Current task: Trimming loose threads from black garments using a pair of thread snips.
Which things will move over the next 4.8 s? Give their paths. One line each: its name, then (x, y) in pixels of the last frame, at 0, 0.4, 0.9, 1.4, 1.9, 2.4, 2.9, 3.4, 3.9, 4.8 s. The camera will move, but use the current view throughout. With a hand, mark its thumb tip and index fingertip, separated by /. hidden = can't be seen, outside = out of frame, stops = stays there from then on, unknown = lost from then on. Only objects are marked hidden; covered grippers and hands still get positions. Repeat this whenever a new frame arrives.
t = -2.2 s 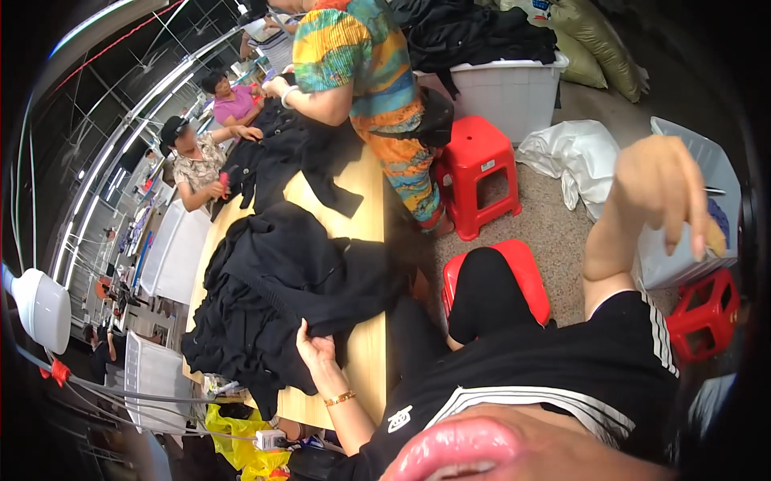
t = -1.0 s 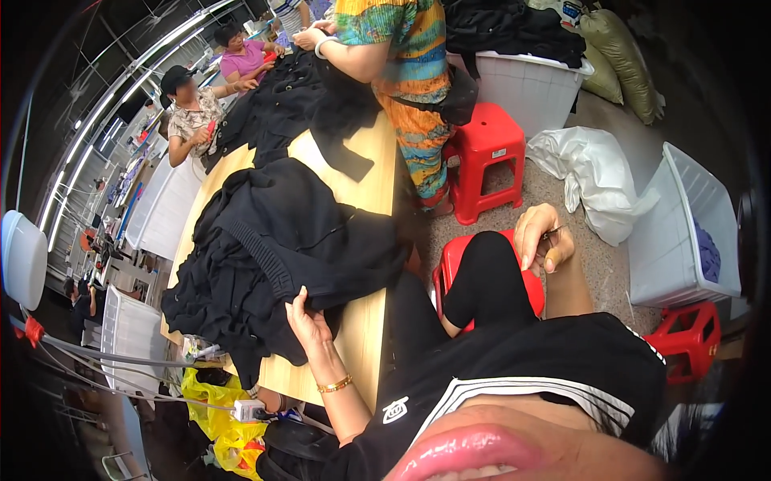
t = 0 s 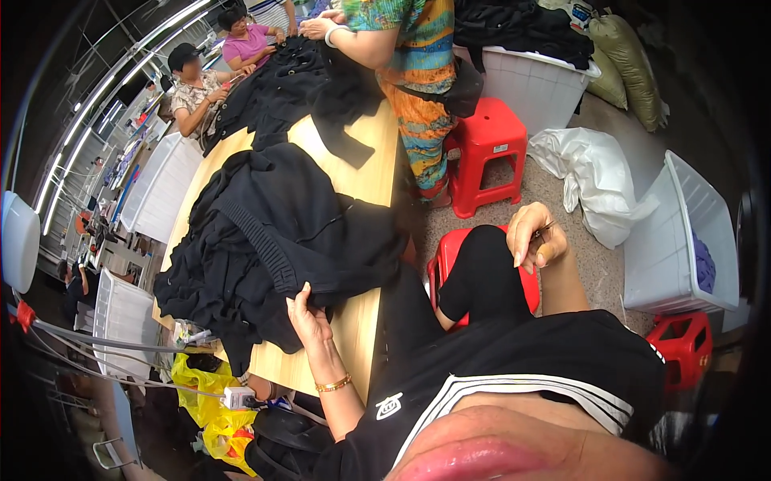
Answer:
metal thread snips: (541, 230) (498, 237) (425, 248) (340, 279) (331, 272) (371, 243) (398, 222) (537, 225) (585, 281) (431, 268)
black buttoned knit cardigan: (313, 225) (313, 231) (303, 259) (324, 298) (331, 313) (335, 276) (343, 283) (369, 345) (416, 373) (402, 313)
left hand: (305, 287)/(295, 276) (316, 300)/(302, 280) (316, 360)/(296, 317) (361, 401)/(369, 383) (374, 383)/(373, 372) (273, 259)/(268, 234) (260, 268)/(251, 262) outside/(163, 467) (216, 468)/(204, 458) (357, 319)/(361, 327)
right hand: (541, 267)/(519, 260) (493, 264)/(478, 262) (412, 274)/(396, 277) (324, 294)/(320, 272) (329, 291)/(320, 269) (356, 260)/(355, 263) (395, 238)/(388, 233) (510, 267)/(494, 253) (566, 328)/(549, 309) (422, 277)/(416, 281)

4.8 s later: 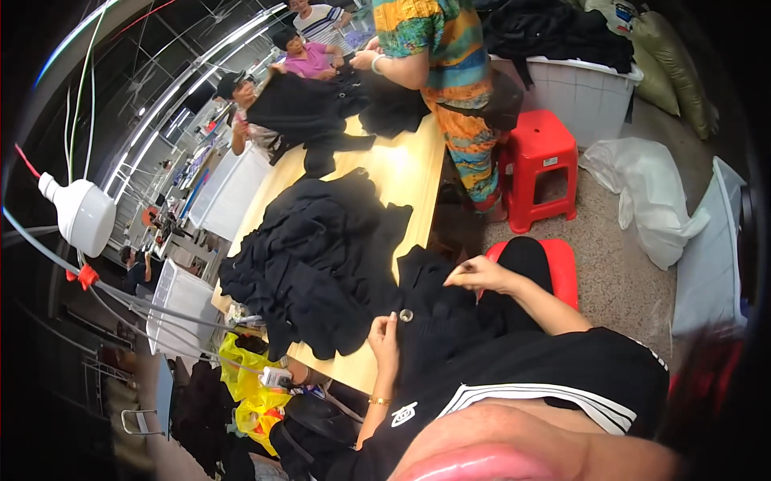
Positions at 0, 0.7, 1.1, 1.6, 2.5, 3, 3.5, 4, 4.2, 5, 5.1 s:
metal thread snips: (461, 275) (444, 268) (439, 282) (437, 298) (421, 310) (425, 304) (422, 303) (408, 310) (405, 308) stops
black buttoned knit cardigan: (431, 315) (439, 323) (431, 336) (428, 337) (431, 338) (428, 336) (421, 331) (419, 337) stops
left hand: (391, 317)/(394, 326) (393, 292)/(393, 296) (386, 309)/(386, 300) (416, 326)/(402, 318) (415, 325)/(403, 318) (412, 324)/(405, 320) (398, 311)/(395, 310) (390, 309)/(388, 307) (392, 308)/(388, 306) (394, 305)/(394, 301) (395, 305)/(395, 301)
right hand: (452, 283)/(447, 287) (431, 281)/(421, 274) (425, 298)/(425, 303) (421, 309)/(409, 296) (425, 309)/(420, 300) (425, 310)/(419, 297) (424, 311)/(413, 294) (417, 314)/(410, 305) (413, 305)/(402, 299) stops

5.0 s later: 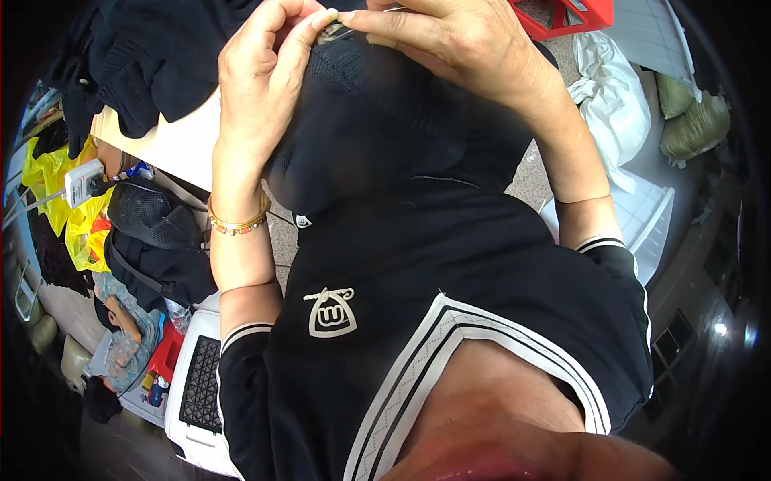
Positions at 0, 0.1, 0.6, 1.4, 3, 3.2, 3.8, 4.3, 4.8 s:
metal thread snips: (355, 29) (354, 29) (378, 7) (366, 33) (589, 41) (554, 25) (456, 50) (379, 64) (398, 31)
black buttoned knit cardigan: (367, 114) (367, 114) (369, 110) (377, 109) (406, 73) (400, 109) (384, 119) (381, 128) (388, 116)
left hand: (320, 21)/(321, 12) (322, 22)/(323, 13) (312, 24)/(309, 12) (326, 25)/(325, 13) (244, 124)/(230, 96) (207, 124)/(219, 107) (322, 84)/(316, 59) (326, 88)/(320, 69) (336, 61)/(333, 53)
right hand: (371, 20)/(365, 9) (375, 27)/(368, 13) (395, 18)/outside (391, 24)/(369, 3) (551, 43)/(552, 37) (516, 23)/(509, 18) (431, 56)/(429, 26) (376, 68)/(353, 45) (373, 41)/(359, 38)

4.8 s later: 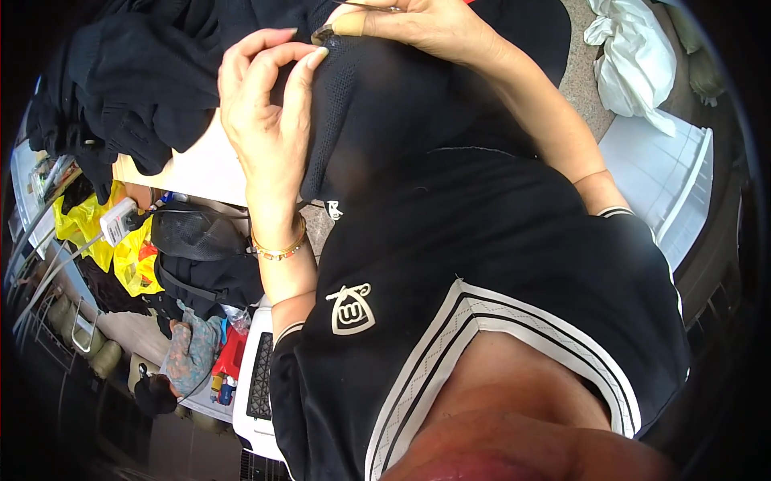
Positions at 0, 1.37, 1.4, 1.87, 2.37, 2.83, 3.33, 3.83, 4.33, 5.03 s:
metal thread snips: (367, 8) (332, 22) (331, 22) (328, 26) (375, 46) outside (662, 34) (451, 40) (412, 93) (422, 83)
black buttoned knit cardigan: (385, 96) (378, 95) (378, 96) (386, 94) (351, 125) (361, 108) (433, 150) (390, 114) (376, 117) (373, 117)
left hand: (315, 56)/(310, 48) (295, 31)/(288, 28) (296, 31)/(289, 28) (297, 28)/(293, 26) (232, 142)/(226, 128) (183, 167)/(189, 121) (194, 305)/(160, 230) (310, 90)/(294, 73) (321, 78)/(311, 61) (328, 72)/(355, 46)
right hand: (343, 26)/(331, 27) (360, 26)/(344, 3) (360, 26)/(344, 3) (360, 26)/(336, 9) (364, 83)/(328, 30) outside outside (416, 52)/(394, 21) (406, 94)/(383, 82) (404, 92)/(388, 74)

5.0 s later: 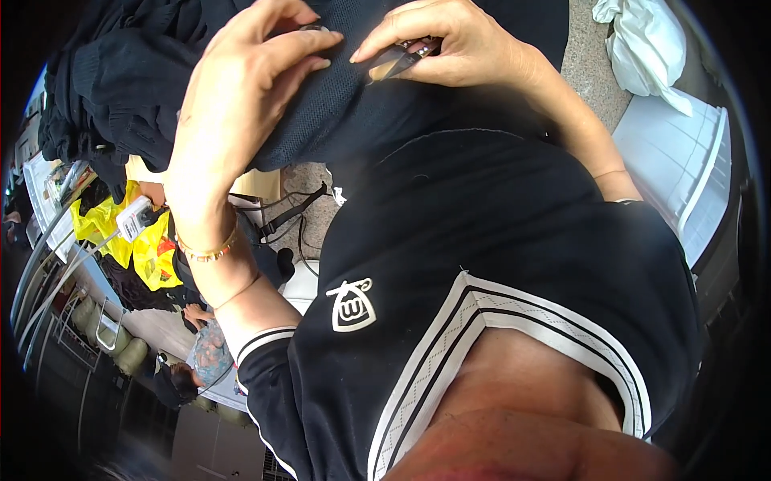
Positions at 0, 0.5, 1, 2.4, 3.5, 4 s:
metal thread snips: (401, 58) (348, 6) (311, 9) (289, 58) (226, 108) (247, 103)
black buttoned knit cardigan: (355, 96) (350, 87) (346, 83) (299, 125) (286, 129) (294, 138)
left hand: (306, 59)/(328, 31) (279, 20)/(283, 9) (269, 10)/outside (241, 137)/(221, 109) (216, 116)/(212, 113) (229, 139)/(211, 110)
right hand: (385, 69)/(364, 53) (365, 25)/outside (340, 9)/outside (311, 82)/(246, 44) (242, 98)/(234, 90) (258, 111)/(218, 98)

